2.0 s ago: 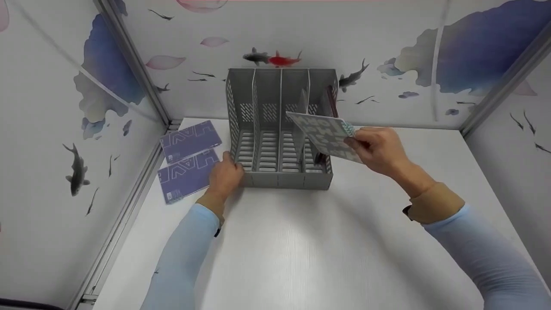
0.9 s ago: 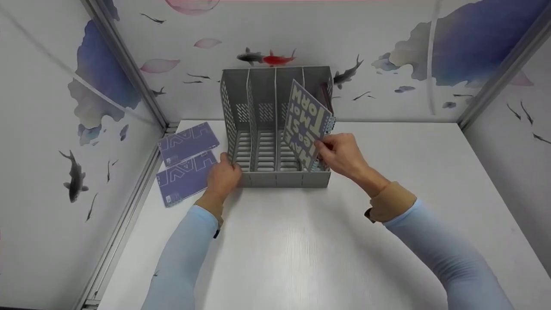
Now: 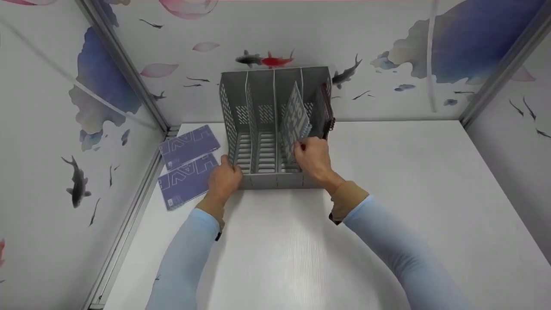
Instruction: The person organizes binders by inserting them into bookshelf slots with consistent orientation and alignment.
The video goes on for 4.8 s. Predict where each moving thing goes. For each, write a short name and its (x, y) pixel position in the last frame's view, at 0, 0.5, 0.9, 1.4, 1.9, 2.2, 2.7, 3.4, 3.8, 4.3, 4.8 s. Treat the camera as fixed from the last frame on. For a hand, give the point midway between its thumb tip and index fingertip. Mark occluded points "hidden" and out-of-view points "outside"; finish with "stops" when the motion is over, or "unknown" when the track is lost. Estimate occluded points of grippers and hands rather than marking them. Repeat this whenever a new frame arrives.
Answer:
left hand: (236, 162) (237, 163) (237, 163) (238, 163) (237, 163) (237, 163) (237, 162) (237, 161) (237, 161) (237, 160) (213, 183)
right hand: (301, 150) (297, 152) (297, 154) (301, 150) (300, 148) (300, 149) (308, 148) (330, 156) (330, 163) stops

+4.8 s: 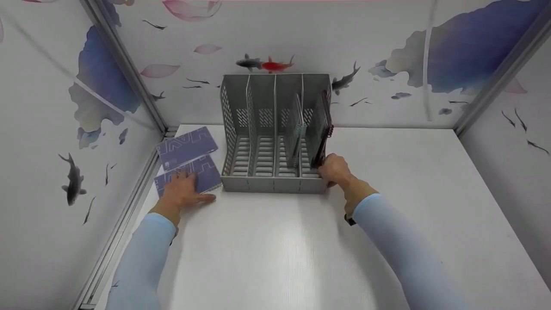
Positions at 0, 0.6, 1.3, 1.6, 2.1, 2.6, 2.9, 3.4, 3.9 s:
purple spiral notebook: (188, 179) (188, 180) (186, 180) (185, 179) (190, 166) (194, 156) (197, 150) (203, 147) (214, 134)
left hand: (210, 184) (192, 198) (195, 192) (194, 195) (194, 187) (194, 176) (199, 170) (208, 162) (219, 160)

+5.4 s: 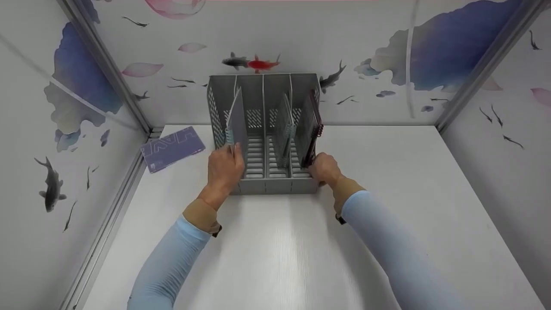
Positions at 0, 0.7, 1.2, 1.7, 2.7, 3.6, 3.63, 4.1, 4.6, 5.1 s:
purple spiral notebook: (236, 126) (243, 120) (248, 120) (251, 123) (259, 133) (259, 133) (259, 134) (261, 135) stops
left hand: (243, 153) (252, 146) (257, 143) (258, 141) (264, 152) (261, 156) (261, 156) (260, 156) (258, 154) (256, 149)

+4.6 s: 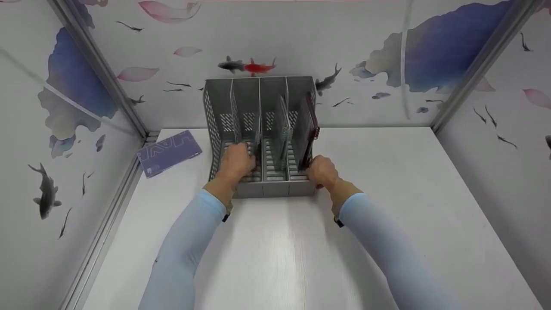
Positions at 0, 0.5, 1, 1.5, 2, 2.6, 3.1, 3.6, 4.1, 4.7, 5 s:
left hand: (255, 157) (253, 152) (242, 153) (224, 155) (207, 160) (190, 165) (178, 172) (173, 175) (175, 177) (183, 182) (187, 185)

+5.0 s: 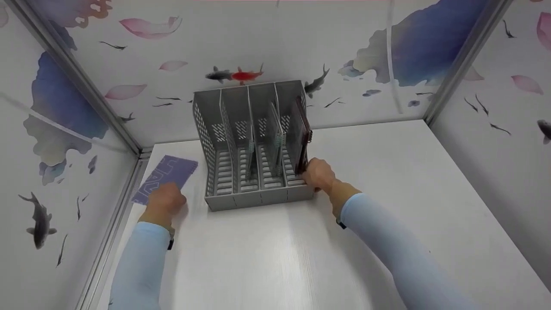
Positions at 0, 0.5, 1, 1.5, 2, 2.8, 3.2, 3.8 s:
purple spiral notebook: (165, 179) (166, 181) (169, 183) (167, 181) (167, 172) (174, 158) (180, 152) (184, 144)
left hand: (185, 200) (181, 200) (177, 198) (171, 196) (171, 193) (176, 181) (183, 177) (192, 168)

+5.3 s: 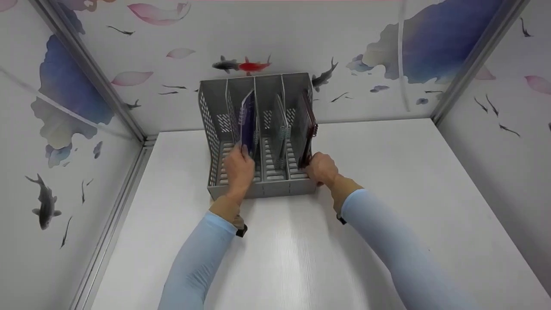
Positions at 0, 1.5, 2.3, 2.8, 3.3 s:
purple spiral notebook: (248, 123) (257, 136) (255, 134) (254, 132) (251, 129)
left hand: (251, 149) (258, 172) (261, 160) stops

